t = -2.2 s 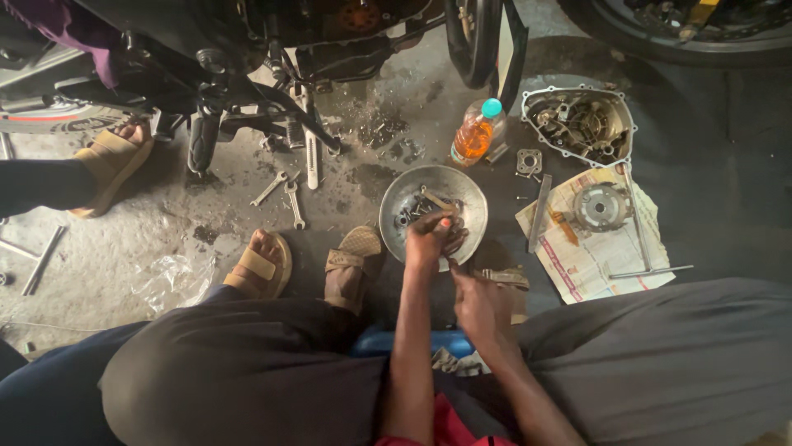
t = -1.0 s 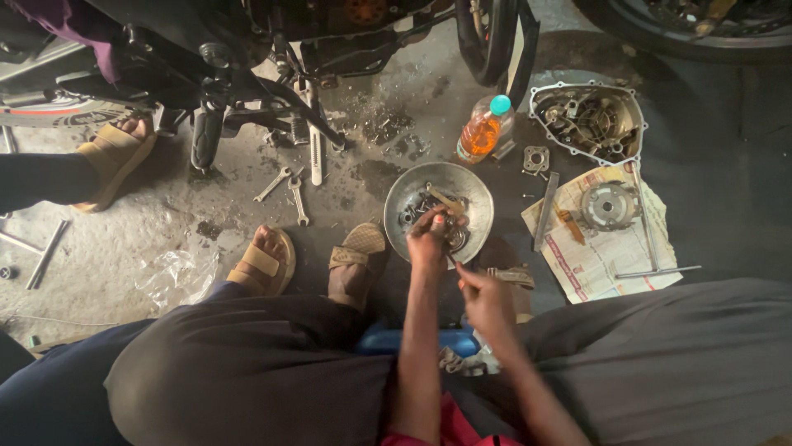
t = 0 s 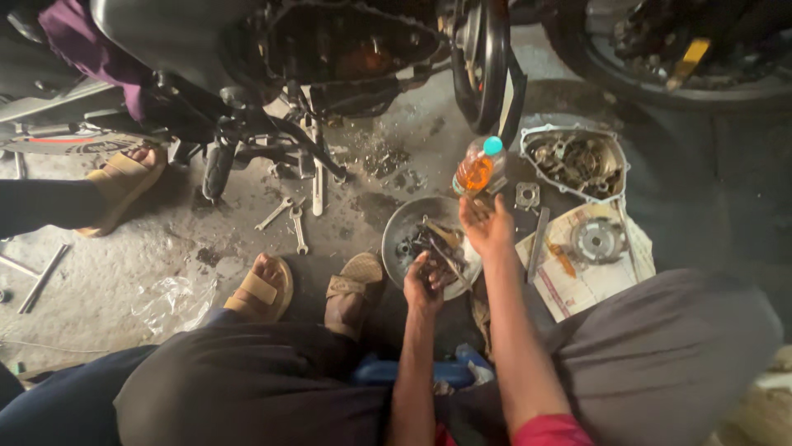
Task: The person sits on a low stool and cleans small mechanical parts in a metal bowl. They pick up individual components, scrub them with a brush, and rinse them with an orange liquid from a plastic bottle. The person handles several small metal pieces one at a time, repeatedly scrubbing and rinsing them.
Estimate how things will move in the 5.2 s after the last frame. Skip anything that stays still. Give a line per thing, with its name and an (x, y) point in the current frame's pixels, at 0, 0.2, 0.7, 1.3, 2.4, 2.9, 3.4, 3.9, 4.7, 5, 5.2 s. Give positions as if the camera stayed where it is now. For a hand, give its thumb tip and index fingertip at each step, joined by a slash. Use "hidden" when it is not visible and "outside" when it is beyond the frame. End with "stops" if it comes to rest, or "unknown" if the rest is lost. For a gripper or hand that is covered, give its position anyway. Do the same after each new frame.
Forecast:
plastic bottle of orange liquid with teal cap: (479, 167) (484, 167) (474, 178) (626, 194) (606, 260) (607, 308) (604, 307) (607, 315) (601, 312) (594, 320) (593, 322)
bunch of small coil springs: (432, 275) (427, 272) (422, 269) (429, 245) (445, 245) (443, 257) (445, 259) (444, 258) (443, 254) (429, 242) (424, 241)
left hand: (421, 252)/(425, 249) (418, 257)/(424, 254) (414, 253)/(417, 248) (420, 222)/(423, 220) (435, 222)/(438, 215) (435, 232)/(439, 230) (436, 230)/(440, 232) (434, 230)/(440, 237) (428, 230)/(436, 233) (409, 221)/(421, 222) (405, 223)/(415, 223)
right hand: (503, 187)/(472, 193) (513, 163)/(474, 149) (483, 153)/(469, 151) (556, 211)/(584, 191) (514, 288)/(559, 241) (510, 313)/(541, 273) (508, 314)/(537, 276) (512, 313)/(542, 277) (502, 316)/(529, 280) (497, 324)/(517, 287) (496, 322)/(514, 290)

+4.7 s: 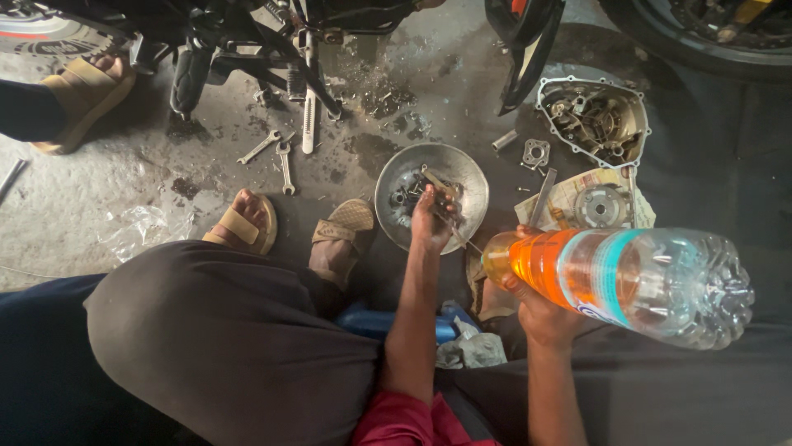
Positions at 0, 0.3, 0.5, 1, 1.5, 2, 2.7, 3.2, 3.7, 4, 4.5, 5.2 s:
plastic bottle of orange liquid with teal cap: (613, 276) (602, 285) (600, 286) (609, 284) (612, 289) (602, 287) (608, 301) (604, 293) (597, 292) (602, 294) (615, 254) (506, 153)
bunch of small coil springs: (441, 208) (427, 195) (423, 192) (425, 190) (430, 185) (435, 183) (441, 193) (438, 197) (443, 202) (439, 202) (437, 206) (421, 204)
left hand: (428, 182)/(436, 186) (408, 170)/(421, 172) (404, 172)/(414, 172) (403, 180)/(410, 169) (409, 180)/(415, 165) (384, 185)/(424, 161) (431, 167)/(438, 166) (429, 169)/(437, 173) (426, 182)/(435, 183) (419, 172)/(435, 185) (425, 173)/(431, 172) (409, 181)/(413, 180)
right hand: (502, 274)/(536, 239) (495, 282)/(521, 245) (493, 280)/(517, 248) (503, 275)/(534, 246) (504, 274)/(534, 248) (501, 274)/(530, 247) (502, 275)/(527, 251) (502, 270)/(538, 244) (497, 273)/(530, 243) (498, 273)/(529, 244) (523, 261)/(568, 236) (527, 146)/(492, 137)

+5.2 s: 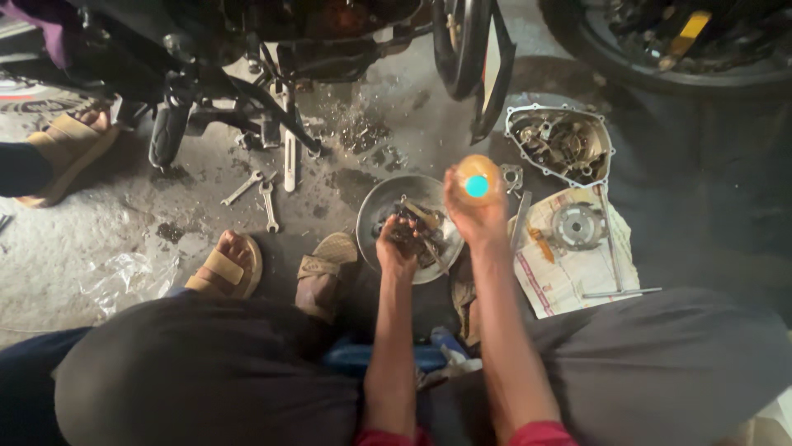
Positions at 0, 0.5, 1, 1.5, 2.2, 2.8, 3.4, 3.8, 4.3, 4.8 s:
plastic bottle of orange liquid with teal cap: (478, 182) (447, 146) stops
purple toothbrush: (434, 256) (434, 256) (434, 256) (434, 256) (434, 256) (434, 256) (434, 256) (430, 247) (434, 236) (427, 242)
bunch of small coil springs: (402, 234) (395, 241) (387, 221) (415, 220) (523, 179) (514, 177) stops
left hand: (391, 211)/(395, 210) (381, 223)/(385, 214) (361, 215)/(378, 206) (382, 218)/(404, 204) (371, 237)/(379, 236) (369, 240)/(374, 240) (392, 203)/(392, 199) (403, 234)/(409, 226) (399, 202)/(400, 192) (383, 209)/(402, 195)
right hand: (500, 172)/(466, 166) (461, 128)/(435, 125) (428, 192)/(426, 189) (401, 226)/(407, 209) (508, 179)/(526, 164) (525, 192)/(531, 180) (441, 221)/(447, 216) (440, 257)/(440, 246) (452, 251)/(447, 233) (443, 263)/(440, 245)

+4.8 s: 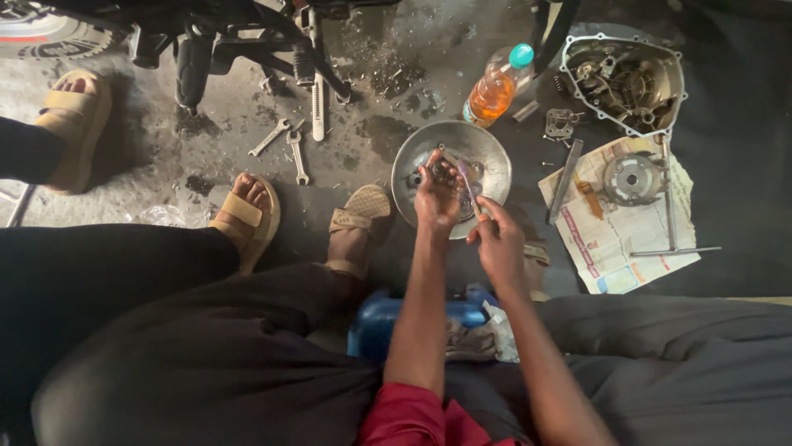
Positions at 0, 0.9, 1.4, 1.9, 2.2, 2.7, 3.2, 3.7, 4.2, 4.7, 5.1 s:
purple toothbrush: (471, 192) (471, 182) (473, 181) (468, 191) (475, 182) (475, 186) (477, 181) (496, 181) (490, 191) (490, 182) (499, 194)
small metal ring: (443, 171) (464, 170) (466, 175) (460, 171) (466, 169) (461, 167) (464, 169) (451, 194) hidden hidden hidden
cylindrical metal gear sleeve: hidden hidden hidden hidden hidden hidden hidden hidden hidden (464, 159) (485, 148)
left hand: (416, 158)/(436, 143) (452, 164)/(464, 153) (454, 169)/(471, 160) (447, 166)/(462, 157) (454, 163)/(466, 153) (448, 164)/(459, 152) (453, 160)/(461, 153) (452, 175)/(457, 175) (431, 190)/(418, 176) (481, 156)/(462, 147) (509, 153)/(489, 128)
right hand: (480, 217)/(477, 198) (472, 217)/(475, 181) (470, 219)/(474, 186) (466, 232)/(467, 200) (473, 221)/(475, 191) (482, 217)/(484, 186) (483, 218)/(485, 187) (494, 213)/(498, 192) (491, 219)/(492, 202) (494, 210)/(493, 194) (502, 213)/(499, 195)

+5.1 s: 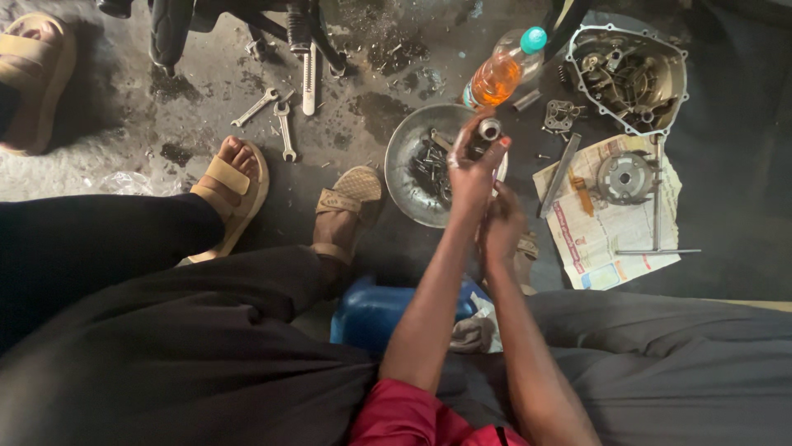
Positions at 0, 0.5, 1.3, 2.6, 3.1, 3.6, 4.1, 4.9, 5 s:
purple toothbrush: (496, 183) (455, 188) hidden (444, 178) (439, 176) (443, 176) (442, 182) (461, 171) (459, 172)
cylindrical metal gear sleeve: (484, 135) (420, 160) (431, 179) (431, 170) (435, 167) (435, 163) (432, 165) (450, 159) (448, 158)
left hand: (508, 141)/(490, 113) (405, 138)/(408, 129) (417, 158)/(426, 149) (422, 160)/(429, 149) (419, 147)/(442, 153) (417, 150)/(439, 148) (407, 147)/(437, 139) (457, 153)/(449, 132) (450, 150)/(443, 131)
right hand: (494, 203)/(493, 184) (454, 202)/(455, 187) (450, 182)/(457, 181) (459, 203)/(448, 183) (457, 209)/(448, 189) (455, 204)/(448, 185) (455, 205)/(452, 186) (460, 198)/(467, 175) (457, 201)/(465, 177)

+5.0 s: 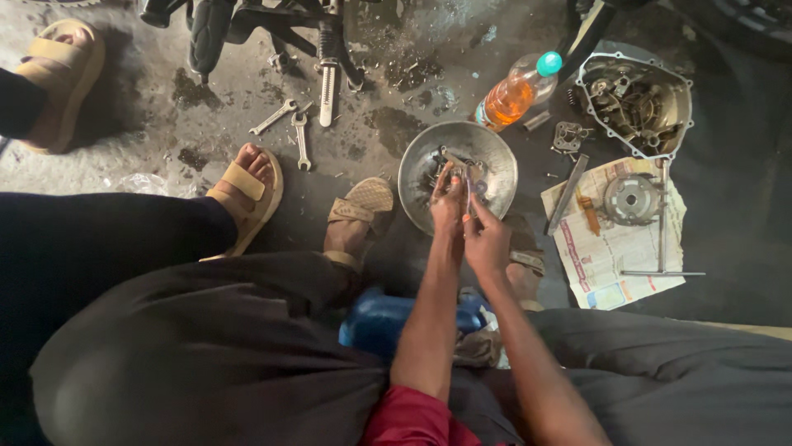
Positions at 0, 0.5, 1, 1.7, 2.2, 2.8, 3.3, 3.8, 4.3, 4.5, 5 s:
plastic bottle of orange liquid with teal cap: (517, 93) (517, 93) (517, 93) (517, 93) (517, 93) (517, 93) (517, 93) (517, 93) (512, 97) (520, 106) (623, 139)
purple toothbrush: (468, 188) (475, 183) (466, 195) (476, 181) (474, 184) (481, 200) (465, 201) (468, 195) (468, 195) (468, 195) hidden
cylindrical metal gear sleeve: (457, 175) (466, 176) (454, 181) (454, 186) (453, 185) (453, 196) (434, 192) (435, 191) (434, 175) (437, 169) (461, 160)
left hand: (460, 166)/(453, 148) (471, 174)/(465, 157) (444, 168)/(455, 156) (439, 165)/(458, 161) (445, 171)/(458, 166) (441, 179)/(457, 179) (420, 165)/(430, 165) (427, 171)/(431, 172) (442, 170)/(434, 152) (447, 169)/(436, 148) (469, 165)/(458, 144)
right hand: (465, 216)/(473, 194) (472, 209)/(479, 186) (463, 223)/(467, 202) (465, 217)/(466, 191) (462, 218)/(463, 193) (462, 227)/(464, 204) (458, 221)/(458, 206) (533, 127)/(486, 126) (534, 90)/(497, 78) (538, 92)/(507, 83) (631, 134)/(593, 113)

